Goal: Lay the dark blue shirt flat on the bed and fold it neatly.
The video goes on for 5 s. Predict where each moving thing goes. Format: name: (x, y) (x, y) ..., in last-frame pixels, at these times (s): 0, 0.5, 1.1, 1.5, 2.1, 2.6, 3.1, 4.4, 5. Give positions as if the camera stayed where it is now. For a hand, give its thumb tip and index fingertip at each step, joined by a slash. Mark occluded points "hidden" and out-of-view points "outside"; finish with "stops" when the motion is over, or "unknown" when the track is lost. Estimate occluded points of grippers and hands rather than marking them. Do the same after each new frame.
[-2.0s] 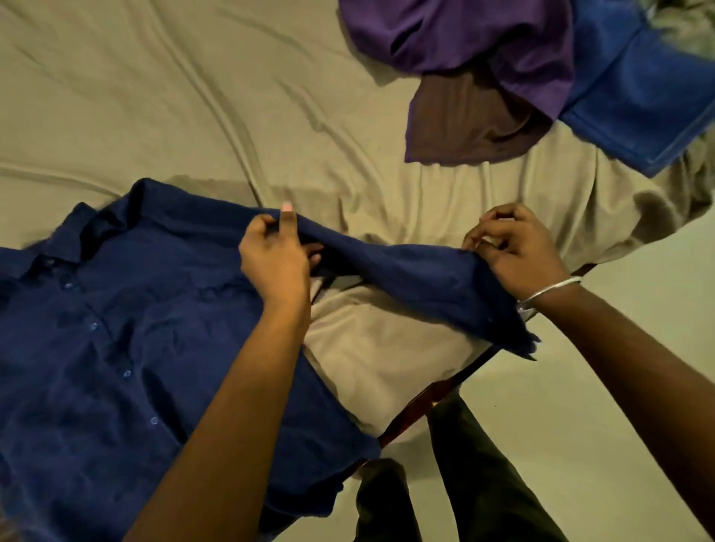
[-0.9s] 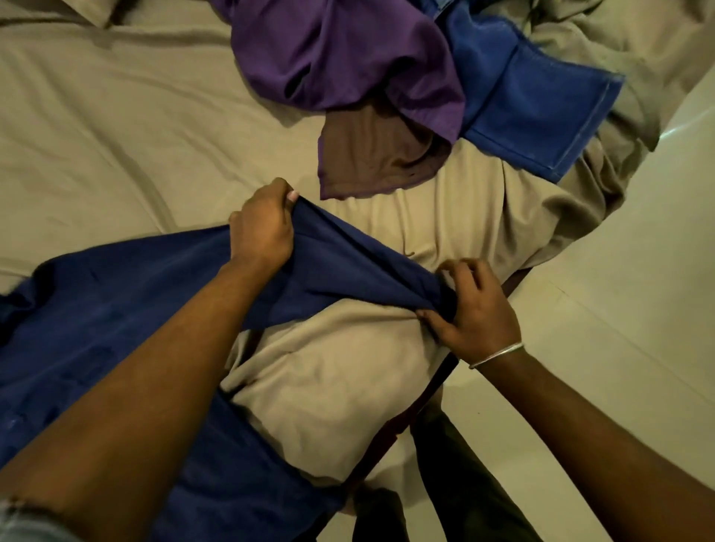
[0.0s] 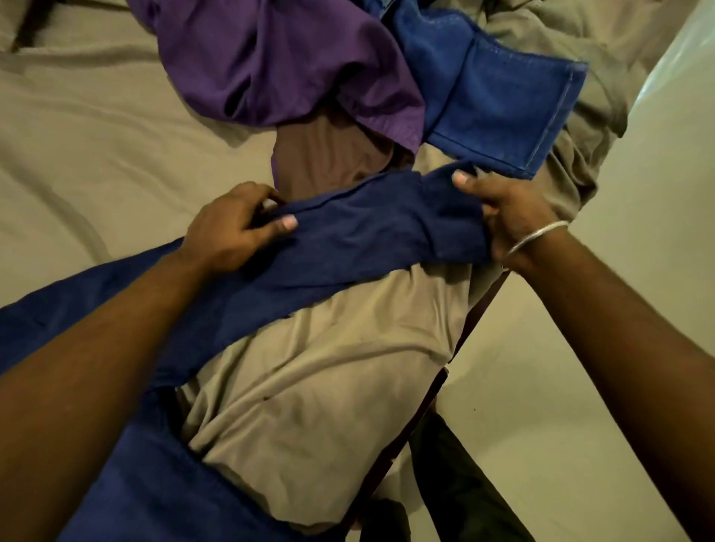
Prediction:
dark blue button-up shirt: (168, 352) (135, 384) (110, 301) (54, 428) (40, 490) (41, 514) (45, 521) outside outside
left hand: (291, 211)/(278, 207) (285, 186)/(274, 202) (281, 177)/(275, 175) (220, 203)/(225, 193) (135, 501)/(104, 476) outside outside outside outside/(65, 521)
right hand: (449, 182)/(452, 178) (487, 209)/(480, 204) (484, 181)/(488, 183) (365, 242)/(379, 208) (209, 520)/(240, 486) (280, 519)/(292, 495) outside outside outside/(164, 531)

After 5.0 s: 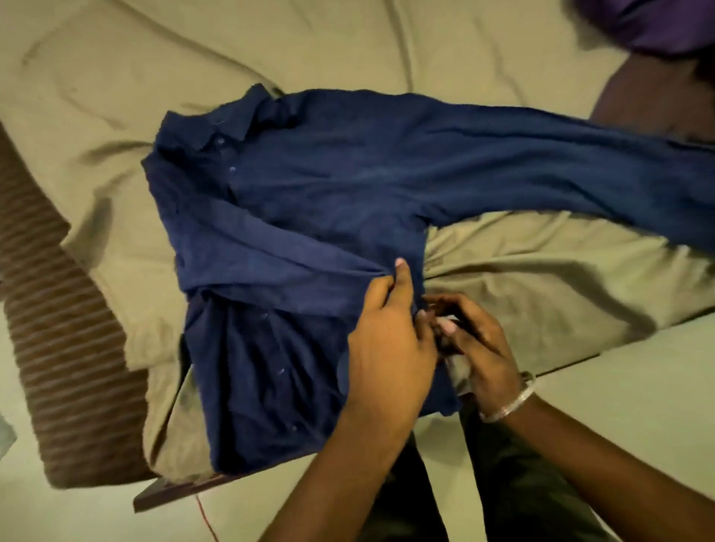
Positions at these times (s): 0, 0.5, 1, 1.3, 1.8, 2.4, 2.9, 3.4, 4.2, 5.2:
dark blue button-up shirt: (318, 251) (394, 229) (387, 213) (395, 212) (460, 158) (529, 193) (456, 151) (391, 218) (382, 198) (379, 198)
left hand: (421, 300)/(398, 242) (552, 231)/(552, 229) (524, 244)/(551, 208) (517, 226)/(515, 217) (561, 157)/(567, 157) (676, 102)/(644, 107) (582, 130)/(556, 121) (346, 133)/(331, 150) (359, 79)/(337, 80) (345, 95)/(327, 103)
right hand: (431, 317)/(422, 298) (514, 293)/(571, 270) (544, 321)/(534, 296) (694, 313)/(652, 293) (713, 239)/outside outside (668, 211)/(685, 185) (606, 180)/(615, 144) (606, 177)/(631, 139) (628, 198)/(661, 151)

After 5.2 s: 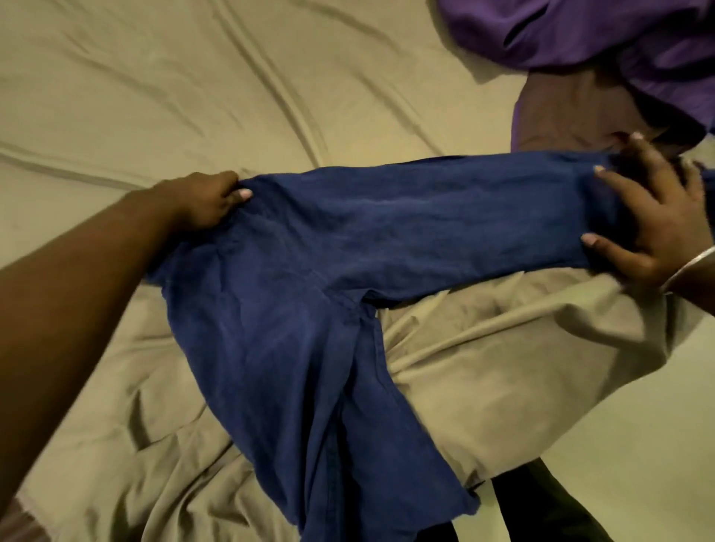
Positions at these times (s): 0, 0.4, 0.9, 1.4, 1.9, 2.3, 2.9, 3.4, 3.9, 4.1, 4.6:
dark blue button-up shirt: (313, 291) (318, 298) (326, 295) (316, 325) (297, 292) (292, 306) (321, 333) (314, 356) (316, 355) (319, 359) (303, 382)
left hand: (245, 188)/(230, 198) (241, 185)/(224, 188) (312, 276)/(312, 248) (319, 285)/(309, 245) (360, 342)/(364, 331) (378, 326)/(374, 315) (300, 457)/(260, 449) outside outside outside (312, 483)/(292, 448)
right hand: (580, 227)/(595, 167) (428, 283)/(418, 278) (326, 407)/(338, 411) (347, 430)/(362, 421) (394, 473)/(401, 478) (401, 522)/(437, 469) (473, 515)/(472, 504) (468, 541)/(455, 504) (468, 529)/(479, 507) (476, 539)/(492, 520) (362, 462)/(361, 410)

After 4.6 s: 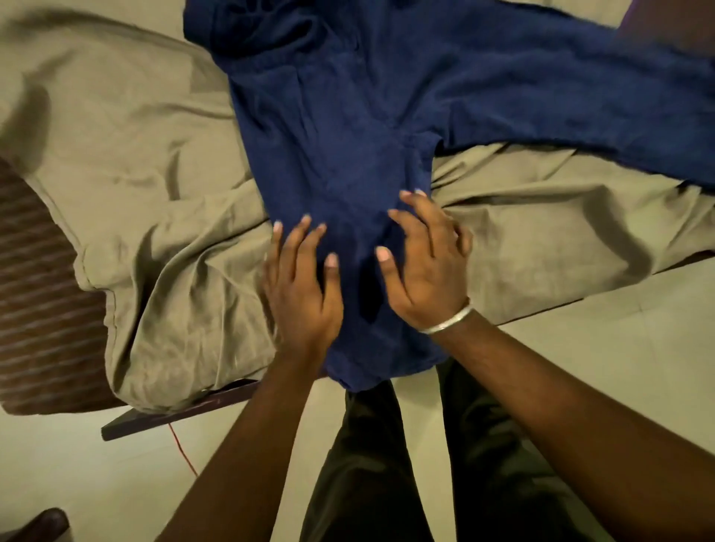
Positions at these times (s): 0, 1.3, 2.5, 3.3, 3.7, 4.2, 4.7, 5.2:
dark blue button-up shirt: (352, 162) (366, 159) (374, 144) (405, 157) (409, 157) (450, 157) (367, 214) (365, 202)
left hand: (329, 255)/(319, 225) (308, 150)/(276, 115) (396, 214)/(394, 168) (508, 195)/(508, 142) (506, 196)/(501, 146) (421, 179)/(473, 194) (372, 375)/(365, 366) (355, 384)/(323, 372)
right hand: (382, 243)/(393, 205) (416, 293)/(431, 295) (433, 334)/(451, 305) outside outside (539, 261)/(508, 240) (382, 427)/(373, 413) (426, 367)/(464, 345)

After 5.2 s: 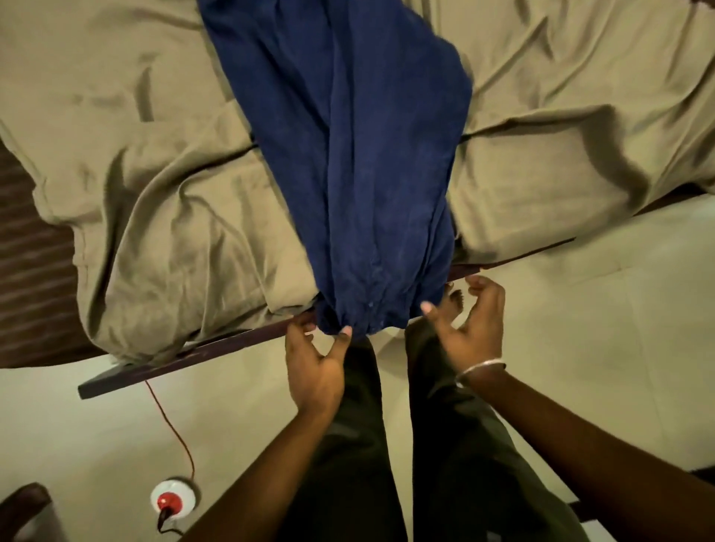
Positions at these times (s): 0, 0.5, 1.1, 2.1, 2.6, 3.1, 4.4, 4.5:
dark blue button-up shirt: (357, 129) (360, 142) (361, 144) (334, 84) (335, 94) (334, 112) (312, 84) (311, 78)
left hand: (348, 325)/(315, 316) (360, 315)/(357, 298) (355, 337)/(357, 336) (294, 242)/(302, 258) (271, 207)/(280, 222) (307, 238)/(280, 229) (211, 164)/(231, 172) (211, 151)/(212, 155)
right hand: (421, 302)/(459, 281) (417, 297)/(431, 272) (438, 303)/(447, 277) (415, 206)/(420, 210) (429, 166)/(446, 183) (426, 216)/(442, 202) (413, 97)/(410, 141) (434, 104)/(430, 137)

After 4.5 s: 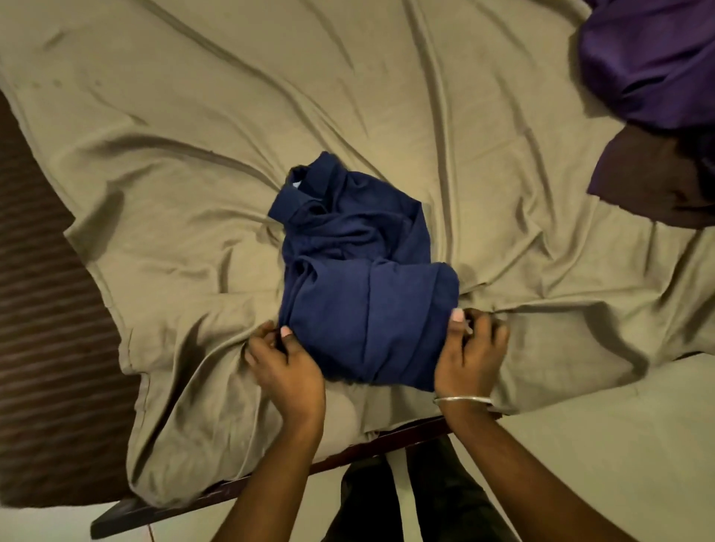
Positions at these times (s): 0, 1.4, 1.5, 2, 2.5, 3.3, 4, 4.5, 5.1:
left hand: (279, 329)/(277, 327) (330, 282)/(315, 265) (325, 277)/(316, 261) (347, 298)/(338, 264) (324, 292)/(315, 260) (331, 297)/(308, 260) (313, 199)/(283, 180) (342, 174)/(310, 129) (317, 327)/(301, 335)
right hand: (462, 309)/(457, 321) (432, 282)/(443, 293) (438, 277)/(443, 285) (422, 384)/(433, 370) (435, 375)/(449, 362) (453, 316)/(452, 327) (361, 288)/(379, 252) (361, 285)/(378, 251) (411, 311)/(445, 299)

